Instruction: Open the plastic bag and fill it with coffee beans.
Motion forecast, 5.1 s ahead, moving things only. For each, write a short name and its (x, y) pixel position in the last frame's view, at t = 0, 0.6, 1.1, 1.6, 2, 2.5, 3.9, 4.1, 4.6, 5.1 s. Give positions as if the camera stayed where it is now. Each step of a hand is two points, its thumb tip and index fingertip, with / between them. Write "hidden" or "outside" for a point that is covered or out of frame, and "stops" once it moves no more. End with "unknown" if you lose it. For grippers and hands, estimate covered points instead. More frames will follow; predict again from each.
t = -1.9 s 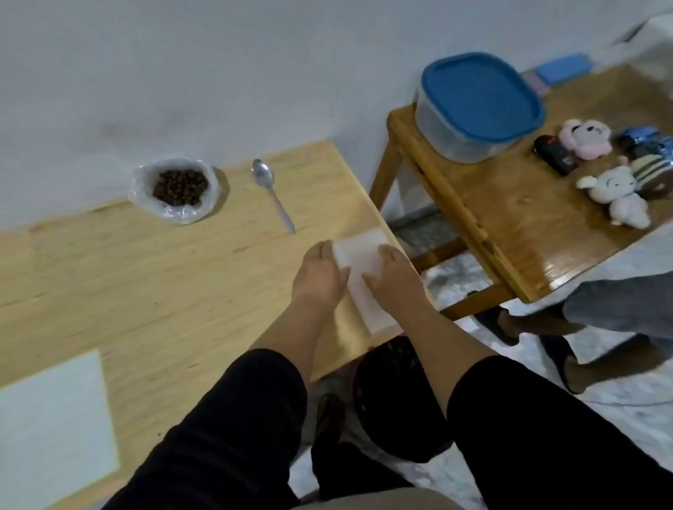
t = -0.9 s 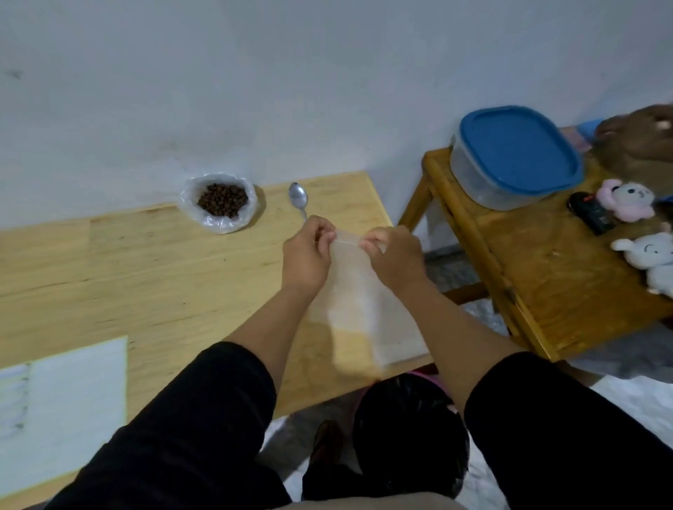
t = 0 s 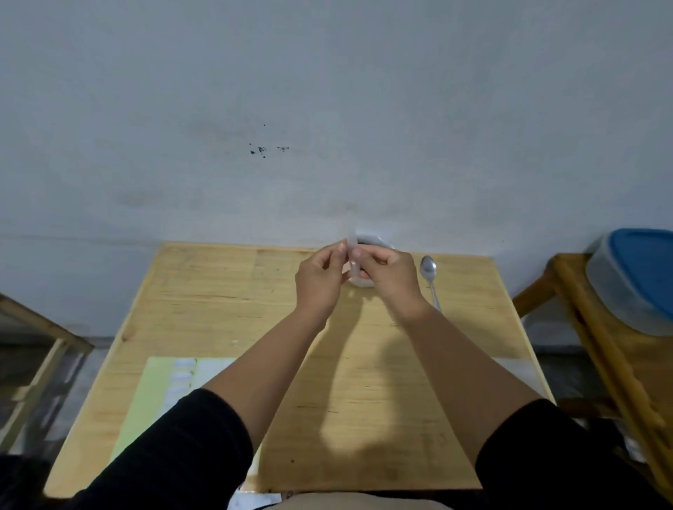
clear zip plastic bag: (352, 258) (358, 246) (359, 251) (350, 266) (330, 275) (334, 277) (347, 267) stops
metal spoon: (431, 280) (431, 280) (431, 280) (431, 280) (430, 279) (423, 261) (405, 250) (397, 255) (401, 255) (395, 269)
left hand: (344, 247)/(354, 245) (348, 242)/(345, 223) (356, 248)/(345, 217) (359, 282)/(344, 242) (350, 288)/(319, 248) (354, 286)/(320, 250) (362, 283)/(331, 246) stops
right hand: (356, 252)/(352, 249) (358, 246)/(358, 245) (372, 246)/(351, 237) (370, 259)/(357, 249) (437, 300)/(438, 296) (423, 279)/(419, 271) (426, 245)/(408, 245) (421, 246)/(402, 250) (422, 251)/(406, 251) (407, 267)/(394, 266)

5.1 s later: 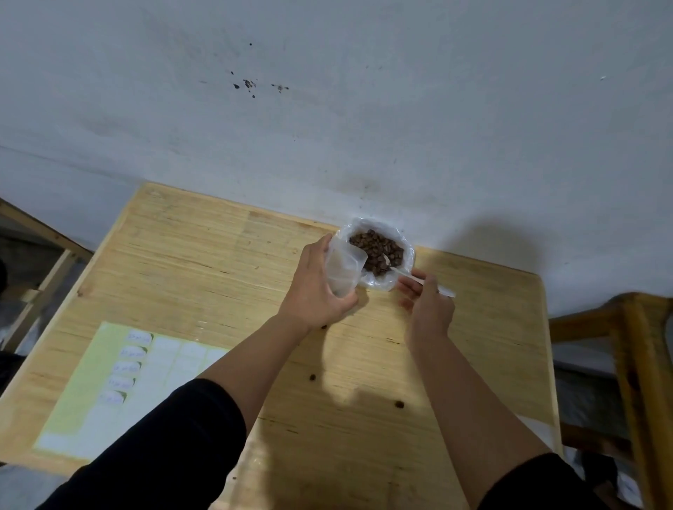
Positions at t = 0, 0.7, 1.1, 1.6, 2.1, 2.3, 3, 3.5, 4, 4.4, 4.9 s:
clear zip plastic bag: (343, 266) (349, 268) (347, 267) (348, 266) (350, 268) (350, 265) (341, 275) (358, 281) (358, 311) (367, 354) (378, 391)
metal spoon: (410, 277) (407, 265) (415, 271) (414, 267) (396, 266) (390, 273) (433, 278) (428, 302) stops
left hand: (361, 290)/(328, 230) (370, 291)/(337, 228) (364, 287)/(333, 228) (366, 289)/(334, 228) (367, 288)/(336, 227) (371, 288)/(339, 226) (363, 298)/(329, 239) (377, 311)/(350, 236) (355, 266)/(353, 235) (342, 277)/(338, 239) (370, 340)/(370, 340)
right hand: (426, 277)/(410, 273) (437, 265)/(417, 263) (433, 273)/(417, 268) (441, 272)/(425, 268) (418, 267)/(410, 263) (411, 299)/(412, 292) (434, 306)/(432, 308) (397, 270)/(398, 265) (405, 273)/(398, 267) (425, 313)/(456, 295) (424, 353)/(429, 359)

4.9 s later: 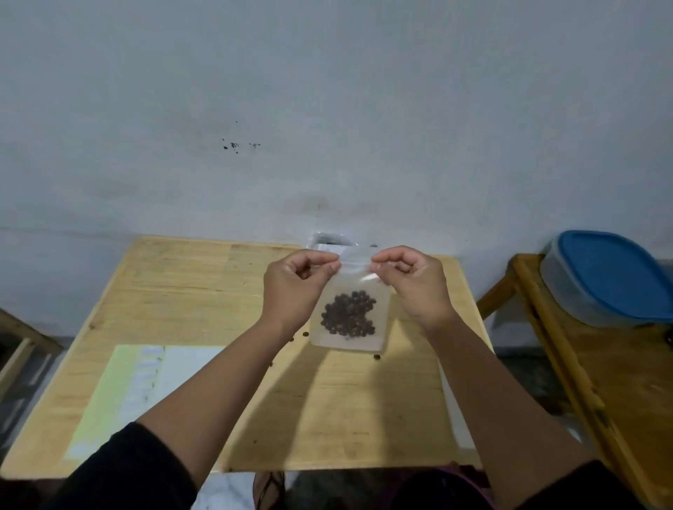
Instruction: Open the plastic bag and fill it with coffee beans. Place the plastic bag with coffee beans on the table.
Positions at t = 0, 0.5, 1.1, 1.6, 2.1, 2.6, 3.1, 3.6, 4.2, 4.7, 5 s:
clear zip plastic bag: (351, 303) (356, 344) (312, 386) (298, 400) (304, 402) (292, 398) stops
clear zip plastic bag: (456, 415) (456, 415) (456, 415) (456, 415) (456, 415) (456, 415) (491, 391) (490, 395) (420, 314) (325, 234) (313, 240)
left hand: (339, 263)/(338, 258) (347, 302)/(346, 299) (299, 324)/(301, 320) (285, 369)/(283, 350) (302, 349)/(299, 322) (431, 379)/(425, 343) (460, 389)/(445, 358) (453, 376)/(445, 357) (380, 292)/(373, 275) (323, 247)/(322, 233) (311, 231)/(321, 228)
right hand: (371, 264)/(373, 259) (354, 304)/(358, 297) (318, 352)/(317, 344) (304, 369)/(304, 361) (330, 383)/(340, 352) (463, 393)/(481, 366) (476, 401)/(497, 380) (474, 401)/(489, 383) (428, 296)/(423, 289) (337, 237)/(328, 238) (324, 237)/(322, 231)

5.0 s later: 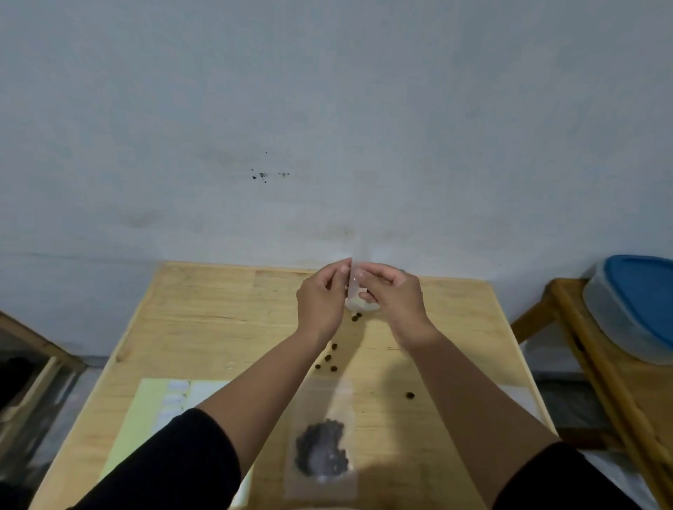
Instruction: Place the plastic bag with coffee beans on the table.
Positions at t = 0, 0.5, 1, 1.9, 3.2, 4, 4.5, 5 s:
clear zip plastic bag: (354, 286) (371, 268) (378, 276) (344, 296) (329, 288) (334, 290) (341, 287) (345, 286)
metal spoon: (411, 304) (411, 304) (411, 304) (411, 304) (417, 275) (385, 281) (398, 273) (392, 259)
left hand: (344, 266)/(354, 262) (363, 255)/(360, 249) (369, 260)/(366, 249) (354, 320)/(339, 262) (348, 300)/(312, 266) (356, 303)/(319, 269) (364, 300)/(327, 266) (364, 298)/(328, 265)
right hand: (358, 273)/(355, 265) (377, 265)/(372, 267) (377, 259)/(370, 255) (357, 281)/(340, 279) (430, 290)/(430, 287) (396, 287)/(390, 282) (421, 278)/(409, 274) (415, 264)/(402, 261)

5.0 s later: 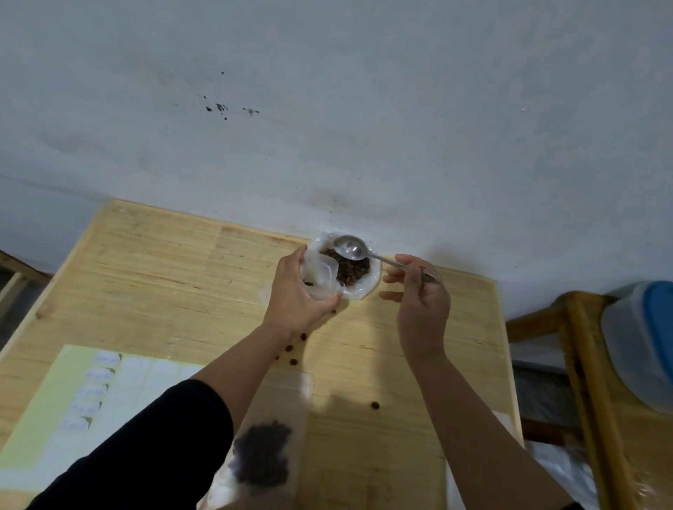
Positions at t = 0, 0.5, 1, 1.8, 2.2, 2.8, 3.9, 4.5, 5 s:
clear zip plastic bag: (320, 274) (318, 274) (319, 274) (317, 272) (318, 272) (324, 273) (331, 290) (318, 320) (284, 403)
metal spoon: (383, 259) (369, 280) (388, 266) (363, 277) (381, 270) (363, 278) (401, 294) (401, 284) (401, 284)
left hand: (342, 290)/(305, 241) (340, 290)/(303, 241) (341, 292)/(304, 242) (339, 290)/(308, 247) (340, 290)/(306, 244) (346, 289)/(310, 241) (355, 311)/(321, 257) (337, 351)/(314, 262) (276, 312)/(271, 289)
right hand: (413, 266)/(396, 259) (387, 285)/(377, 279) (417, 268)/(400, 264) (383, 280)/(372, 277) (404, 274)/(392, 269) (386, 286)/(385, 278) (411, 311)/(404, 316) (340, 302)/(333, 305) (345, 361)/(371, 337)

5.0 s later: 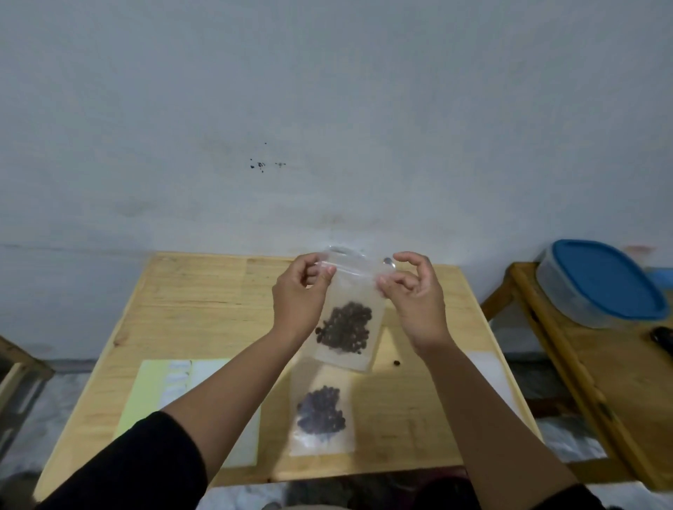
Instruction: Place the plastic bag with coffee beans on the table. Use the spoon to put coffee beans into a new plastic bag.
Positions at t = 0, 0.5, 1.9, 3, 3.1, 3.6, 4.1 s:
clear zip plastic bag: (348, 313) (382, 328) (324, 395) (318, 396) stops
clear zip plastic bag: (490, 379) (490, 379) (490, 379) (490, 379) (490, 379) (463, 392) (461, 392)
left hand: (330, 264)/(325, 251) (360, 283)/(366, 277) (307, 365)/(310, 347) (393, 368)/(387, 332) (417, 378)/(412, 341) (477, 409)/(462, 377) (477, 396)/(471, 377)
right hand: (379, 280)/(391, 259) (395, 287)/(398, 279) (331, 362)/(332, 356) (405, 389)/(421, 357) (440, 387)/(455, 357) (503, 425)/(520, 406) (501, 429)/(518, 408)

